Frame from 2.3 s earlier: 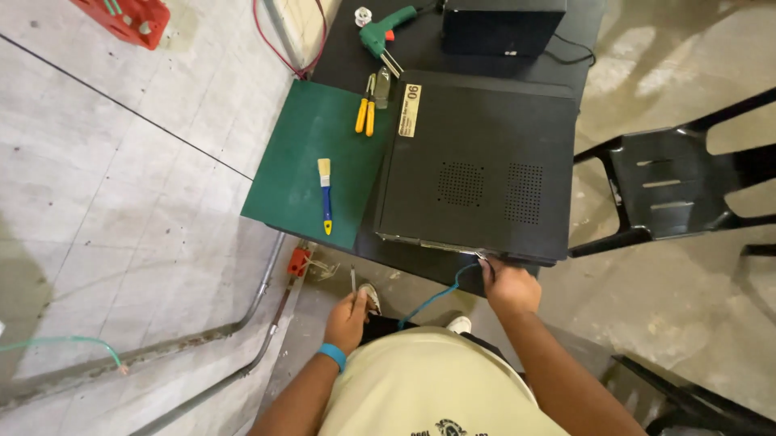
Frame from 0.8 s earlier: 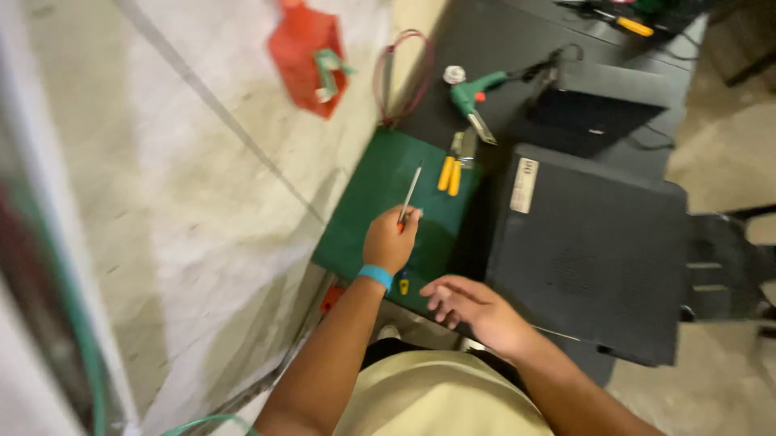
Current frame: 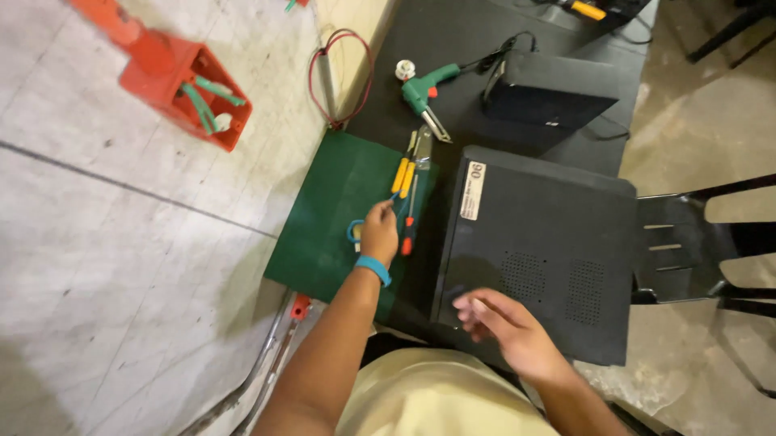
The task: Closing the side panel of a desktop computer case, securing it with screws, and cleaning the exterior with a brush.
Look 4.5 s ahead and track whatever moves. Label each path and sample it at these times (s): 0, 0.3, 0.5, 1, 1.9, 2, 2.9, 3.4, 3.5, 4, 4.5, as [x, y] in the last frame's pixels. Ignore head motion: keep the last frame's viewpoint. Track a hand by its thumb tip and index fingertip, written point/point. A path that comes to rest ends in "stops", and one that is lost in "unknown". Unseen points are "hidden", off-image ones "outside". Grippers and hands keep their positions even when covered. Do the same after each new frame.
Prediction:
paintbrush with blue and yellow handle: [359, 240] [359, 240] [359, 240] [359, 240] [359, 240] [359, 241] [364, 254] [339, 291] [360, 282] [696, 279] [648, 310]
blue anti-static wrist strap with cord: [372, 269] [360, 263] [349, 275] [373, 283] [340, 265] [356, 275] [383, 121] [354, 218] stops
left hand: [388, 214]/[392, 202] [349, 206]/[354, 197] [341, 220]/[346, 212] [367, 252]/[374, 240] [338, 248]/[333, 220] [354, 255]/[344, 228] [375, 286]/[357, 275] [348, 320]/[353, 314] [367, 319]/[369, 304] [428, 251]/[422, 234] [396, 252]/[395, 236]
right hand: [476, 304]/[457, 308] [377, 289]/[376, 263] [363, 300]/[368, 283] [385, 278]/[390, 272] [362, 271]/[362, 265] [370, 267]/[363, 258] [376, 139]/[373, 141] [365, 232]/[381, 202] [367, 277]/[363, 256] [668, 282]/[638, 283] [629, 319]/[615, 324]

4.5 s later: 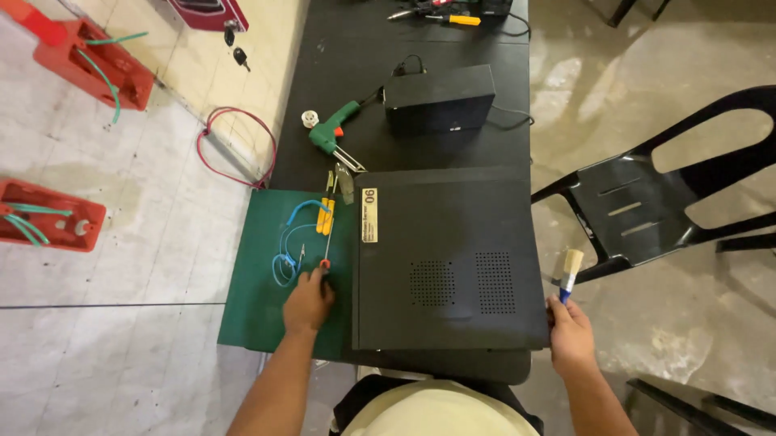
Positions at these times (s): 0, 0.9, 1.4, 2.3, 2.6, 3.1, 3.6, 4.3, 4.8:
paintbrush with blue and yellow handle: [567, 283] [570, 253] [413, 292] [377, 176] [405, 306] [432, 226] [471, 194] [511, 341] [525, 266]
left hand: [326, 287]/[325, 272] [357, 303]/[349, 278] [356, 306]/[353, 285] [356, 307]/[355, 287] [355, 308]/[355, 286] [353, 310]/[354, 289] [352, 307]/[355, 291] stops
right hand: [553, 297]/[542, 305] [560, 273]/[567, 260] [416, 296]/[406, 299] [383, 196]/[385, 195] [409, 307]/[412, 308] [434, 233]/[438, 237] [479, 194]/[470, 199] [499, 324]/[496, 327] [543, 273]/[529, 267]

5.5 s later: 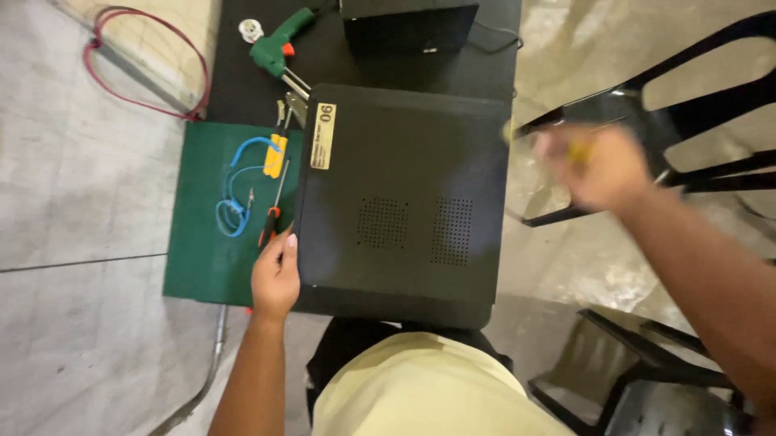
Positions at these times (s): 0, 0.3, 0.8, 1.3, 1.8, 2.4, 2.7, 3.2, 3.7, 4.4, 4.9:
paintbrush with blue and yellow handle: [546, 143] [534, 207] [550, 151] [529, 216] [516, 225] [542, 208] [520, 238] [518, 234] [532, 219] [534, 246] [523, 231]
left hand: [290, 239]/[294, 225] [288, 238]/[294, 221] [289, 239]/[294, 220] [296, 195]/[306, 180] [392, 222]/[402, 181] [463, 253]/[470, 201] [463, 168]/[474, 131] [318, 220]/[297, 194] [301, 204]/[326, 209] [307, 208]/[300, 206] [344, 281]/[299, 216]
right hand: [541, 164]/[546, 154] [533, 219]/[529, 213] [537, 180]/[535, 169] [529, 203]/[524, 206] [481, 222]/[503, 212] [522, 220]/[525, 210] [511, 228]/[507, 233] [509, 226]/[503, 225] [510, 211]/[514, 239] [519, 231]/[513, 241] [508, 226]/[513, 217]

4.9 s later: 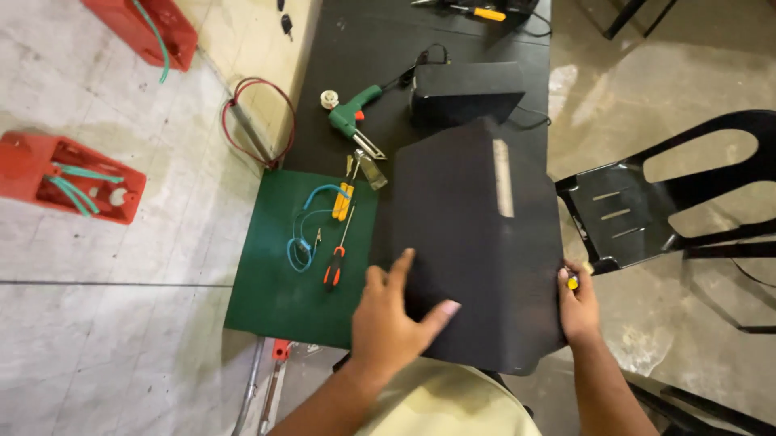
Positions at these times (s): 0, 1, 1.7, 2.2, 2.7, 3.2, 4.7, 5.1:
black desktop computer case: [475, 248] [548, 244] [479, 243] [479, 243] [479, 243] [479, 243] [471, 241] [476, 236]
paintbrush with blue and yellow handle: [576, 277] hidden hidden [565, 318] [567, 396] [467, 253] [526, 337] [612, 311]
left hand: [453, 307]/[408, 251] [523, 346]/[531, 281] [432, 320]/[439, 265] [411, 305]/[420, 260] [409, 308]/[421, 266] [402, 306]/[407, 259] [449, 155]/[452, 112] [416, 136]/[422, 118]
right hand: [563, 272]/[564, 265] [500, 261]/[494, 253] [548, 266]/[539, 248] [581, 307]/[554, 300] [556, 366]/[552, 384] [492, 243]/[481, 254] [496, 385]/[513, 372] [549, 345]/[576, 327]

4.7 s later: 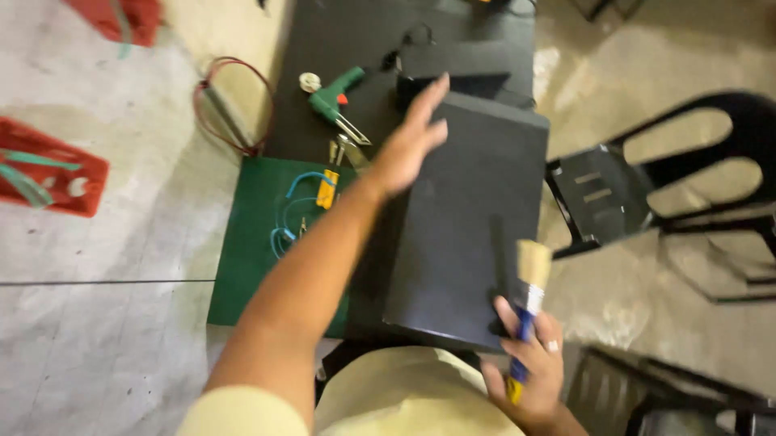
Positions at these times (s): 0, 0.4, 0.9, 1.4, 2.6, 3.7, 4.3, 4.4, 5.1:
black desktop computer case: [466, 223] [472, 218] [491, 205] [530, 235] [530, 235] [530, 235] [530, 235] [530, 235] [522, 223]
paintbrush with blue and yellow handle: [525, 317] [610, 288] [640, 187] [602, 338] [450, 336] [506, 318] [548, 301] [480, 313] [452, 339]
left hand: [443, 134]/[445, 89] [408, 114]/[414, 96] [385, 230]/[366, 195] [471, 262]/[470, 230] [485, 233]/[494, 183] [482, 232]/[493, 185] [489, 235]/[494, 187] [488, 233]/[494, 186] [467, 191]/[480, 176]
right hand: [496, 367]/[513, 353] [548, 324]/[575, 305] [650, 189]/[652, 194] [635, 362]/[614, 331] [461, 370]/[472, 337] [501, 332]/[496, 320] [528, 316]/[537, 302] [469, 333]/[471, 323] [440, 360]/[437, 347]

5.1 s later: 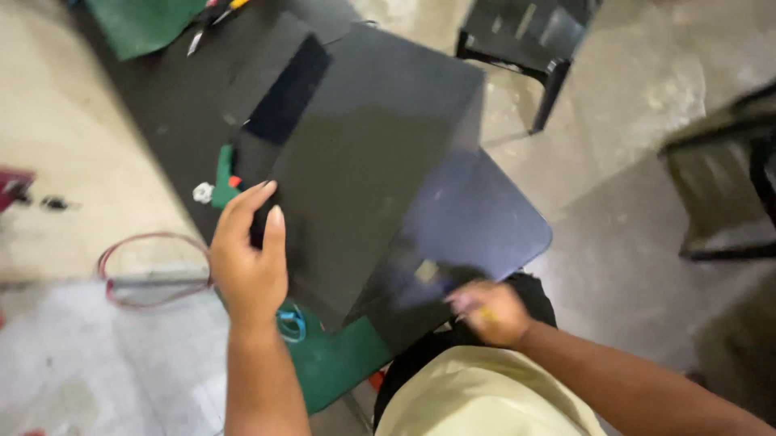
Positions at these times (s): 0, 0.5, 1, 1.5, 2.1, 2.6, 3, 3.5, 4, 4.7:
black desktop computer case: [370, 176] [380, 172] [338, 170] [312, 177] stops
paintbrush with blue and yellow handle: [458, 294] [445, 203] [398, 128] [503, 223] [441, 355] [503, 213] [417, 203] [411, 226] [388, 335] [484, 263]
left hand: [274, 213]/[273, 189] [235, 243]/[246, 218] [296, 301]/[284, 279] [326, 275]/[351, 224] [315, 289]/[348, 218] [288, 315]/[327, 219] [242, 332]/[264, 222] [254, 325]/[274, 222] [272, 317]/[293, 221] [352, 262]/[364, 222]
right hand: [461, 322]/[452, 312] [428, 226]/[439, 204] [386, 130]/[378, 115] [512, 251]/[496, 218] [466, 362]/[428, 331] [499, 233]/[478, 213] [416, 245]/[425, 246] [425, 226]/[408, 208] [408, 335]/[390, 320] [516, 286]/[480, 267]

